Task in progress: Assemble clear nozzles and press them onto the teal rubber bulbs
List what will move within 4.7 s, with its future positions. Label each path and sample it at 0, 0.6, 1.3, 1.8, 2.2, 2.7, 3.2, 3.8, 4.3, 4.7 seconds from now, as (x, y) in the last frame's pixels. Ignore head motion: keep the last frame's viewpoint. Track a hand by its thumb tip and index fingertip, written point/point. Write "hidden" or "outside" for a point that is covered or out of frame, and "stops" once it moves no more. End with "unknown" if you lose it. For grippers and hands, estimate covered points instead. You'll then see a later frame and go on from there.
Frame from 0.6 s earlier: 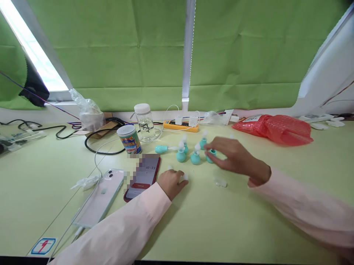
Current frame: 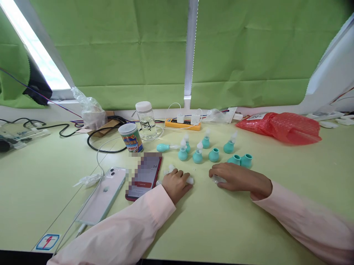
clear plastic nozzle base: (219, 180) (206, 176) (206, 180) (208, 181) (209, 181) (205, 176) (207, 179) (205, 184) (206, 180) (208, 180)
left hand: (191, 185)/(188, 175) (195, 170)/(193, 171) (202, 179)/(203, 176) (202, 179)/(207, 177) (203, 183)/(208, 177) (191, 166)/(196, 155) (193, 188)/(196, 180) (201, 183)/(200, 174) stops
right hand: (219, 181)/(212, 180) (206, 180)/(200, 171) (206, 180)/(200, 178) (208, 180)/(200, 180) (209, 179)/(201, 180) (208, 177)/(199, 170) (207, 176)/(199, 172) (208, 186)/(199, 175) (210, 180)/(203, 174) (213, 185)/(205, 174)

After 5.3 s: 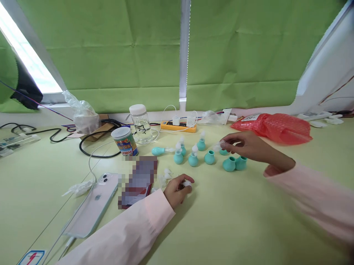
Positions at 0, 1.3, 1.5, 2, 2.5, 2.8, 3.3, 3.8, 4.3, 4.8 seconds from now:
teal rubber bulb: (210, 158) (210, 158) (210, 158) (208, 159) (204, 207) (220, 229) (203, 210) (215, 181) (220, 184) (220, 186)
clear plastic nozzle base: (217, 147) (210, 151) (209, 151) (210, 150) (218, 193) (231, 214) (213, 196) (200, 182) (200, 183) (201, 187)
left hand: (191, 188)/(194, 185) (191, 190)/(195, 186) (191, 190)/(195, 186) (191, 189)/(194, 184) (198, 186)/(192, 178) (196, 187)/(190, 183) (193, 184)/(187, 179) (195, 186)/(189, 180) (195, 186)/(192, 181) (197, 193)/(195, 187)
right hand: (221, 147)/(220, 146) (213, 153)/(220, 155) (212, 153)/(219, 154) (209, 152)/(216, 156) (212, 175)/(218, 178) (209, 170)/(210, 173) (203, 227)/(197, 204) (213, 180)/(210, 176) (207, 189)/(208, 182) (207, 194)/(208, 185)

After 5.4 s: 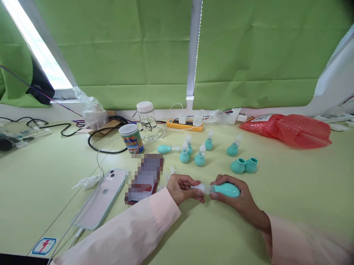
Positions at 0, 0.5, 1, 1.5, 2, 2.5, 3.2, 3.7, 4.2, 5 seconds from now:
teal rubber bulb: (228, 190) (211, 189) (221, 157) stops
clear plastic nozzle base: (209, 189) (215, 180) (225, 150) stops
translucent white nozzle tip: (200, 188) (217, 175) (227, 146) stops
clear plastic nozzle base: hidden hidden hidden (167, 190) (171, 189) (202, 196) (201, 189) (201, 191) (202, 192) (204, 191)
left hand: (205, 194)/(200, 188) (205, 183)/(204, 170) (176, 179)/(180, 171) (172, 171)/(177, 169) (170, 174)/(175, 171) (177, 179)/(176, 182) (194, 188)/(198, 188) (196, 188)/(201, 185) (199, 191)/(205, 190) (200, 194)/(207, 193)
right hand: (214, 195)/(217, 188) (218, 185)/(211, 160) (222, 152)/(222, 149) (199, 186)/(193, 180) (173, 194)/(176, 191) (203, 198)/(209, 202) (204, 194)/(197, 186) (202, 196)/(196, 188) (202, 201)/(202, 192) (203, 199)/(204, 191)

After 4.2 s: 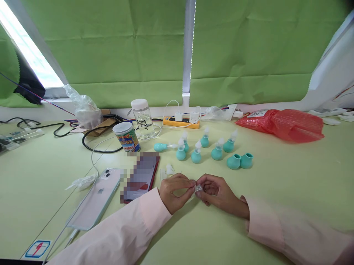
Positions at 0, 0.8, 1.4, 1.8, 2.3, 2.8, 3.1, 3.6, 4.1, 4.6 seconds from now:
teal rubber bulb: (233, 162) (233, 162) (233, 162) (233, 162) (233, 162) (206, 188) (204, 183) (207, 190) (202, 193) (198, 193)
clear plastic nozzle base: (198, 188) (200, 188) (199, 191) (196, 194) (190, 184) (189, 183) (188, 178) (189, 182) (187, 189) (184, 192)
left hand: (195, 188)/(200, 186) (196, 191)/(202, 189) (198, 188)/(198, 186) (197, 190)/(196, 189) (192, 183)/(193, 181) (196, 189)/(192, 183) (191, 181)/(192, 171) (185, 176)/(185, 178) (183, 180)/(179, 193) (178, 181)/(172, 195)
right hand: (197, 198)/(198, 188) (198, 196)/(200, 188) (199, 197)/(200, 192) (200, 202)/(196, 189) (233, 160)/(237, 156) (211, 189)/(212, 182) (205, 184)/(202, 178) (199, 193)/(199, 183) (195, 196)/(195, 187) (193, 197)/(190, 190)

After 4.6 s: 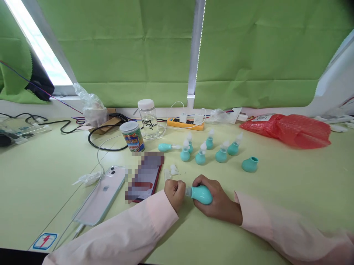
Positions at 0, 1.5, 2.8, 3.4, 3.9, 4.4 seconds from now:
teal rubber bulb: (202, 194) (214, 189) (213, 193) (219, 159) (221, 167) (218, 167)
clear plastic nozzle base: (189, 192) (200, 182) (199, 186) (225, 152) (225, 157) (222, 159)
translucent white nozzle tip: (174, 170) (193, 175) (193, 182) (229, 147) (227, 153) (224, 155)
left hand: (183, 181)/(177, 194) (193, 176)/(192, 171) (195, 183)/(190, 182) (173, 164)/(176, 158) (173, 168)/(176, 167) (169, 168)/(176, 164)
right hand: (198, 198)/(196, 191) (205, 191)/(202, 188) (205, 194)/(202, 191) (223, 157)/(225, 155) (224, 161)/(223, 158) (221, 159)/(220, 146)

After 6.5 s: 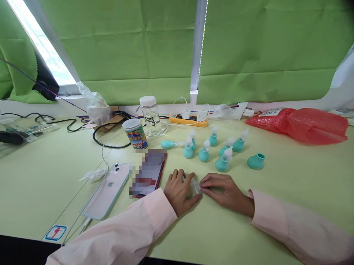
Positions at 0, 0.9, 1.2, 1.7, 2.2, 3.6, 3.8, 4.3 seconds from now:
clear plastic nozzle base: (196, 186) (194, 185) (193, 184) (192, 183) (192, 183) (198, 181) (189, 173) (190, 176)
translucent white nozzle tip: hidden hidden hidden hidden hidden hidden (196, 182) (199, 174)
left hand: (200, 196)/(197, 179) (197, 191)/(195, 180) (197, 192)/(195, 180) (195, 190)/(194, 183) (196, 190)/(193, 180) (201, 187)/(202, 174) (195, 179)/(191, 168) (190, 178)/(189, 172)
right hand: (204, 190)/(200, 191) (200, 185)/(196, 185) (201, 189)/(195, 189) (202, 199)/(191, 191) (207, 188)/(200, 182) (201, 193)/(198, 194) (203, 186)/(199, 189) (204, 178)/(204, 175)

